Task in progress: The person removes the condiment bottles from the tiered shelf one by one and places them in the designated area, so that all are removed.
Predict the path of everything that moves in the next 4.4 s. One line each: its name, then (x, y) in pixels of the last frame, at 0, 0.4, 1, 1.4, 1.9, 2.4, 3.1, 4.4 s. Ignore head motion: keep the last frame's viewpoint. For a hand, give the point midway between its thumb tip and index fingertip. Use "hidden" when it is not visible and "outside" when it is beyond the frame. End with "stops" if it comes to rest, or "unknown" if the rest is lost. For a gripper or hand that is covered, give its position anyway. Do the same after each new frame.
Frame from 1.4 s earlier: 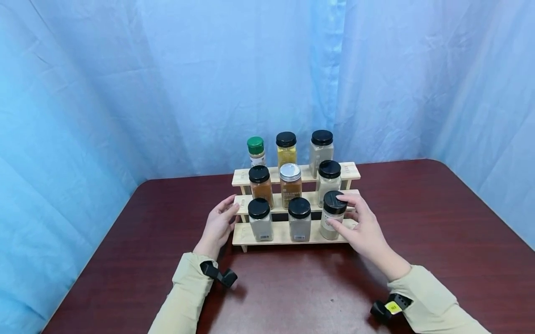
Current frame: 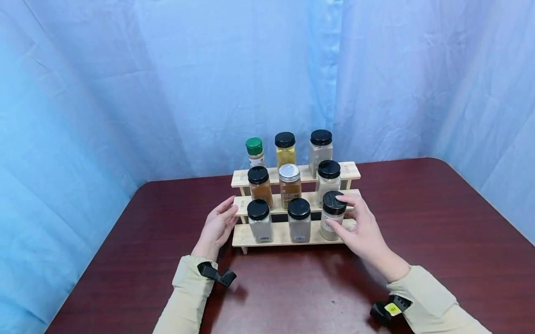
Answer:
round spice jar with black lid and white label: (332, 215) (330, 215) (340, 215) (359, 211) (375, 207) (382, 202) (380, 185) (375, 178)
right hand: (335, 208) (332, 208) (344, 210) (362, 207) (380, 202) (388, 198) (384, 180) (382, 170)

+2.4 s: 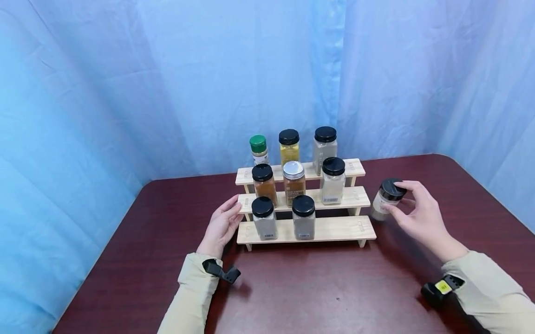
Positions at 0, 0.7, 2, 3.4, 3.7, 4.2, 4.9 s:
round spice jar with black lid and white label: (387, 199) (385, 182) (380, 175) stops
right hand: (393, 195) (389, 177) (387, 167) (394, 163) (383, 174) (350, 187) (309, 209)

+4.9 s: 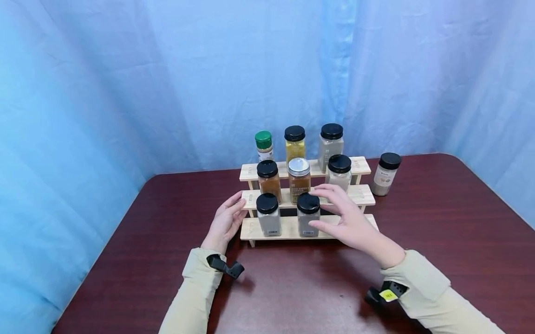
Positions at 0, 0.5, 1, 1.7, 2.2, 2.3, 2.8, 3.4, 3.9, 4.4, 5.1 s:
square black-lidded jar of dark gray spice: (308, 215) (308, 215) (309, 215) (309, 215) (310, 215) (310, 215) (309, 215) (311, 215) (313, 212) (323, 216) (384, 216)
right hand: (314, 207) (309, 210) (311, 211) (313, 212) (312, 212) (312, 211) (312, 212) (314, 211) (316, 209) (325, 212) (386, 212)

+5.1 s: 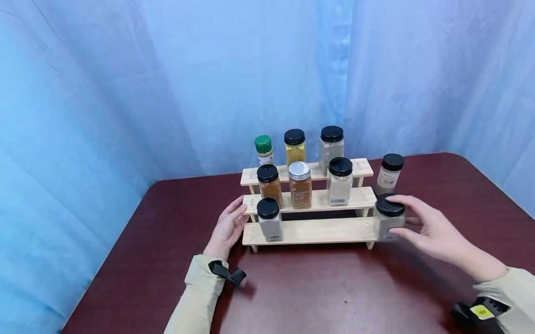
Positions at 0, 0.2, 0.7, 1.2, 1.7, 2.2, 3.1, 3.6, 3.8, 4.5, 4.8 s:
square black-lidded jar of dark gray spice: (389, 218) (404, 215) (417, 212) (423, 208) (426, 200) (423, 191) (416, 179) stops
right hand: (389, 215) (407, 212) (420, 209) (426, 205) (431, 196) (429, 187) (420, 173) (420, 172) (420, 172) (426, 173) (432, 169)

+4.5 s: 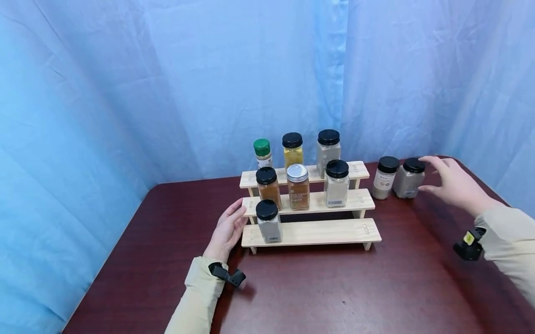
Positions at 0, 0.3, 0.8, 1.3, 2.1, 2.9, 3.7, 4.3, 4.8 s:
right hand: (421, 175) (426, 171) (419, 168) (384, 177) (311, 201) (275, 214) (272, 216) (273, 217) (273, 222)

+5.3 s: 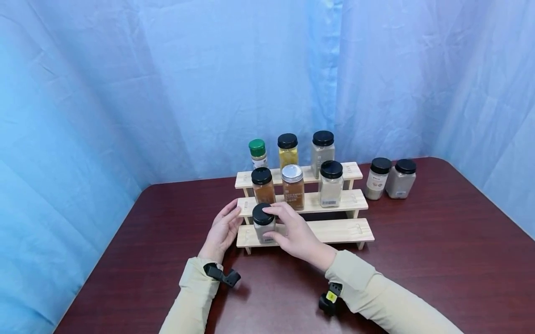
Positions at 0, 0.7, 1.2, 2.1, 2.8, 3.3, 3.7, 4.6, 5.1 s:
square black-lidded jar of light gray spice: (264, 224) (289, 223) (320, 227) (378, 220) (421, 205) (433, 199) (431, 193) (430, 182) (429, 179)
right hand: (268, 222) (293, 223) (325, 228) (387, 218) (430, 203) (440, 195) (438, 190) (438, 179) (437, 174)

